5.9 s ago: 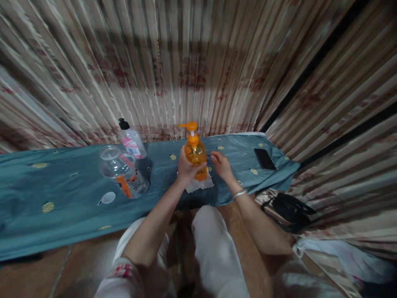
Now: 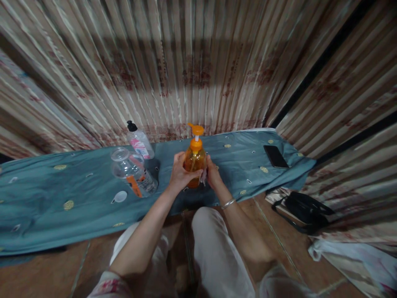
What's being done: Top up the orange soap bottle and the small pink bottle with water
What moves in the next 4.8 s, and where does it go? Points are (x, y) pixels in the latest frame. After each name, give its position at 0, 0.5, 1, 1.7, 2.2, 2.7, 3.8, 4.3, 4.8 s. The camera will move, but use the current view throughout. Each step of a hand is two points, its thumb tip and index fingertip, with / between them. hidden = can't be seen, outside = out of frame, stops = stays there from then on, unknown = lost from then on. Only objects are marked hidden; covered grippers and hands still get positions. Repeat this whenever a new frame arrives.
orange soap pump bottle: (195, 161) (187, 161) (189, 160) (178, 154) (177, 150) (194, 145) (234, 128) (239, 123) (237, 127)
white tissue: hidden (200, 165) (200, 174) (189, 192) (213, 179) stops
left hand: (202, 171)/(192, 154) (189, 165)/(182, 154) (196, 166)/(185, 157) (188, 156)/(176, 150) (188, 155)/(175, 149) (201, 156)/(191, 149) (233, 138)/(227, 130) unknown

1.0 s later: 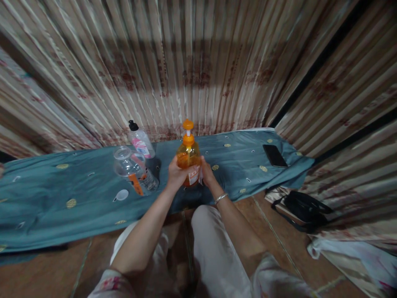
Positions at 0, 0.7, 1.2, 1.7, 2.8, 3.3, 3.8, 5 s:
orange soap pump bottle: (189, 159) (178, 153) (178, 149) (194, 143) (234, 126) (238, 122) (236, 125) (233, 128)
white tissue: (200, 173) (189, 190) (213, 178) stops
left hand: (196, 164)/(185, 156) (188, 155)/(177, 149) (188, 154)/(175, 149) (201, 154)/(191, 148) (233, 137)/(227, 129) unknown
right hand: (200, 152)/(191, 161) (194, 172)/(192, 179) (185, 174)/(191, 156) unknown

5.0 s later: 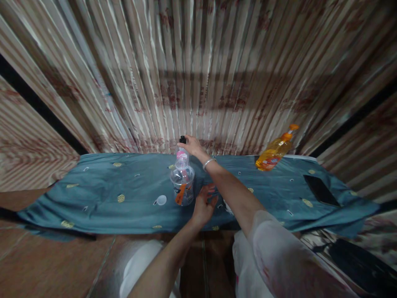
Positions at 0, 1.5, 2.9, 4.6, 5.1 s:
small clear bottle with pink label: (182, 156) (218, 181) (215, 185) (207, 191) (210, 188)
black bottle cap: (183, 140) (235, 164) (232, 166) hidden hidden
left hand: (216, 196)/(216, 186) (226, 194)/(215, 177) (222, 196)/(213, 180) (216, 202)/(206, 186) unknown
right hand: (178, 144)/(180, 139) (230, 167)/(229, 163) (226, 170)/(228, 158) (224, 185)/(219, 178) (230, 182)/(225, 179)

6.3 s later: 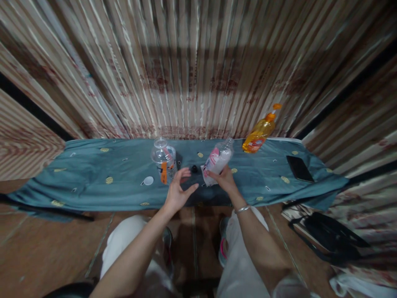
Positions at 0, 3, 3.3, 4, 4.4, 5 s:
small clear bottle with pink label: (218, 160) (225, 154) (218, 155) (214, 155) (212, 156) (210, 156)
large clear water bottle with orange and silver label: (164, 161) (184, 153) (176, 155) (172, 158) (171, 158) (167, 157)
left hand: (197, 184)/(189, 170) (171, 164)/(173, 160) (157, 159)/(162, 159) (155, 161)/(158, 157) (151, 160)/(156, 158) (147, 157)/(150, 156)
right hand: (205, 172)/(211, 165) (214, 166)/(219, 160) (212, 168)/(217, 161) (210, 169)/(215, 160) (210, 170)/(214, 159) (210, 170)/(214, 156)

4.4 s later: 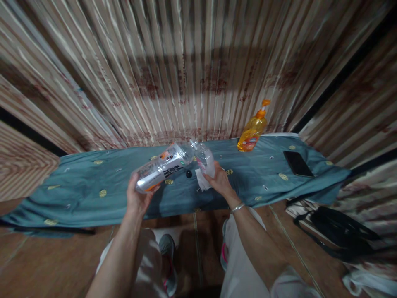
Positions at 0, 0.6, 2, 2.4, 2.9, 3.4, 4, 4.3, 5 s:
large clear water bottle with orange and silver label: (163, 166) (159, 166) (154, 161) (154, 161) (154, 157) stops
left hand: (139, 171)/(145, 168) (134, 169)/(138, 167) (132, 169)/(130, 165) (131, 166)/(131, 163) (130, 162)/(131, 161) (132, 159)/(134, 160) stops

